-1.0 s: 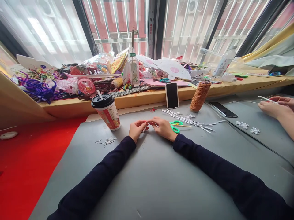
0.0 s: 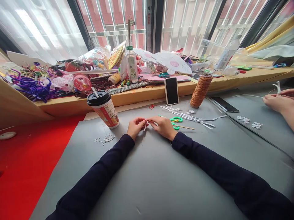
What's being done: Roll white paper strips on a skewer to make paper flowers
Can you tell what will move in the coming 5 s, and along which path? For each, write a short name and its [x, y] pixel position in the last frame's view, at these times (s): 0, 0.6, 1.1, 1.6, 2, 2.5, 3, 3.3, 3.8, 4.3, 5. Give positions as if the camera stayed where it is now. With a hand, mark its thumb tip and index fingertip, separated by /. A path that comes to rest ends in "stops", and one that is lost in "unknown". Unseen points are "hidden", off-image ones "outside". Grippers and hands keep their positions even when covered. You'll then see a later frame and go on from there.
left hand: [147, 121]/[146, 120] [147, 121]/[146, 121] [147, 122]/[147, 122] [146, 121]/[147, 122] [146, 122]/[145, 123] [147, 121]/[146, 124] [147, 124]/[147, 126] stops
right hand: [150, 121]/[146, 119] [151, 122]/[146, 119] [152, 123]/[146, 120] [154, 122]/[146, 122] [152, 124]/[151, 123] [152, 123]/[153, 123] [152, 124]/[153, 124] [152, 125]/[152, 124] [154, 125]/[150, 123] [154, 124]/[155, 124] [153, 125]/[154, 124]

